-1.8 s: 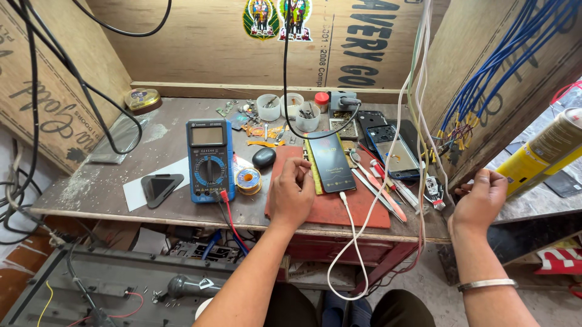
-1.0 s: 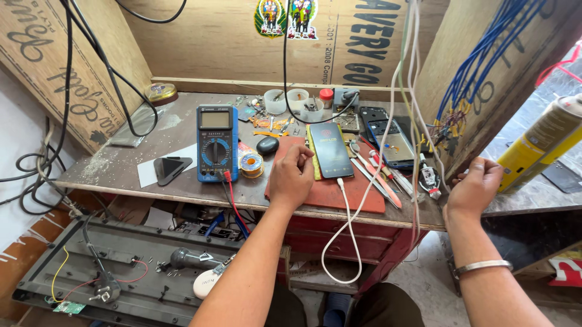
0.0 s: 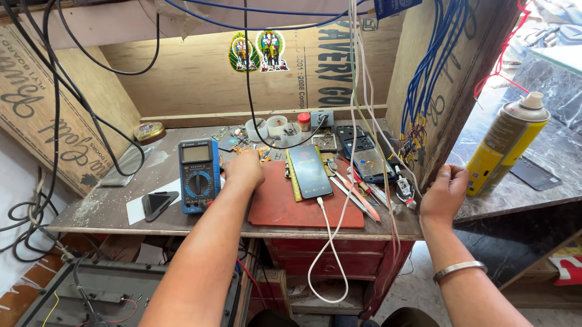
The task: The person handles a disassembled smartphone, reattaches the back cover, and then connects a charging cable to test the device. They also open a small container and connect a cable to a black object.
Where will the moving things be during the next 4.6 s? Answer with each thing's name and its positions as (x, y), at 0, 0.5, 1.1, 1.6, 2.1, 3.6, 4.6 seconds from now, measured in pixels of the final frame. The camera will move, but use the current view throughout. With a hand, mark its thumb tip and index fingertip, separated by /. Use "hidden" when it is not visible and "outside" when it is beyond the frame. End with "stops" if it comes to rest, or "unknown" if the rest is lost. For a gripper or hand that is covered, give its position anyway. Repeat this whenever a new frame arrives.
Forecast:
black earbud case with orange interior: (260, 182) (277, 197) (276, 201) (273, 203) (280, 206) stops
left hand: (255, 171)/(255, 162) (268, 191)/(274, 182) (272, 207)/(269, 191) (258, 200)/(265, 193) (266, 210)/(283, 203) (265, 207)/(259, 194) (267, 212)/(259, 197)
right hand: (446, 166)/(444, 170) (445, 166)/(445, 170) (355, 195)/(350, 194) (271, 208)/(269, 197) (279, 220)/(277, 201) (282, 202)/(277, 195) (288, 194)/(280, 194)

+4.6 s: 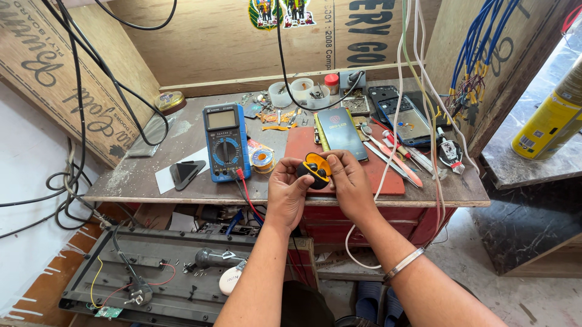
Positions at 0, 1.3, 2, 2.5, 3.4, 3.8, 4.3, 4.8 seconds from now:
black earbud case with orange interior: (315, 172) (309, 167) (310, 166) (282, 164) (287, 166) stops
left hand: (310, 177)/(300, 162) (310, 175)/(297, 161) (310, 172)/(299, 159) (266, 170)/(268, 159) (269, 170)/(272, 159) (272, 167)/(275, 154) (272, 168)/(277, 153) (274, 168)/(276, 158)
right hand: (332, 158)/(322, 158) (317, 171)/(314, 163) (319, 169)/(315, 163) (321, 163)/(321, 157) (318, 166)/(317, 157) (323, 166)/(319, 161) (323, 168)/(318, 162) (328, 169)/(319, 162)

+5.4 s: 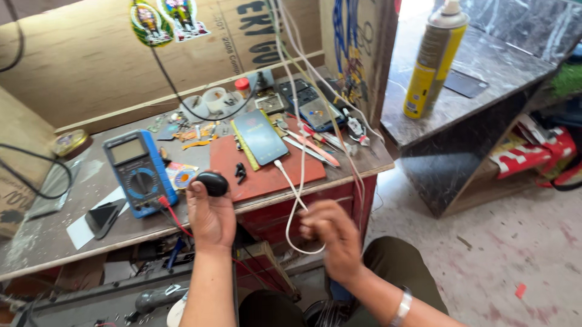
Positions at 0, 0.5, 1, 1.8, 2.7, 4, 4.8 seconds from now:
black earbud case with orange interior: (211, 183) (215, 185) (213, 186) (225, 192) (226, 200) (242, 200) (246, 197)
pastel charging cable with teal plug: (350, 162) (353, 168) (362, 175) (305, 229) (293, 189) (299, 180) (299, 177)
left hand: (195, 187)/(199, 178) (198, 189)/(201, 183) (199, 190)/(197, 183) (211, 180)/(207, 183) (214, 183)/(212, 181) (229, 179)/(232, 181) (233, 177)/(234, 178)
right hand: (321, 221)/(310, 222) (354, 220)/(362, 215) (401, 231)/(405, 222) (437, 203)/(434, 171) (244, 219)/(240, 208) (252, 220)/(255, 211) (258, 213)/(256, 217)

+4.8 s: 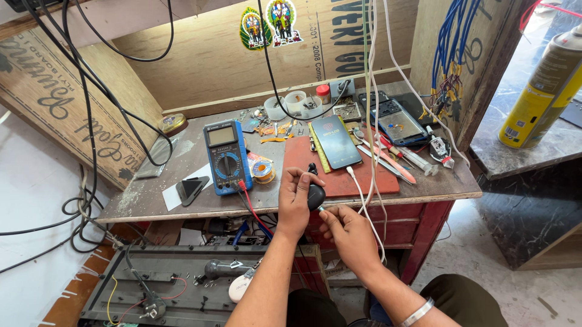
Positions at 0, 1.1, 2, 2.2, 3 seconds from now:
left hand: (306, 175)/(307, 176) (290, 172)/(303, 176) (283, 172)/(298, 174) (296, 173)/(305, 177) (303, 175)/(311, 181)
right hand: (324, 213)/(321, 217) (330, 226)/(330, 209) (319, 217)/(315, 217) (322, 217)/(319, 220) (337, 229)/(338, 215)

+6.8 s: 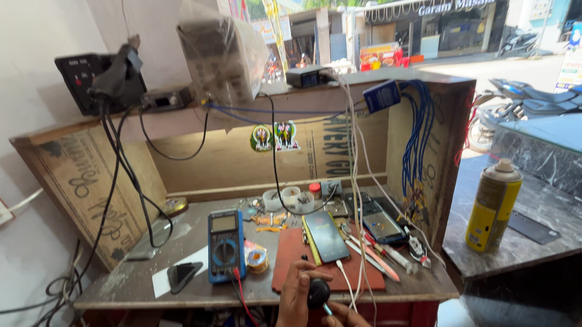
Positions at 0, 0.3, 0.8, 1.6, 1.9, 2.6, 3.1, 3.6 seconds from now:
black earbud case with orange interior: (317, 292) (319, 297) (323, 294) (308, 288) (306, 287) (307, 287) (318, 292) (324, 292)
left hand: (306, 273)/(321, 273) (319, 278)/(321, 285) (324, 274)/(328, 281) (300, 262)/(315, 276) (298, 262)/(313, 275) (300, 262)/(314, 277) (314, 269)/(322, 282) (321, 268)/(326, 280)

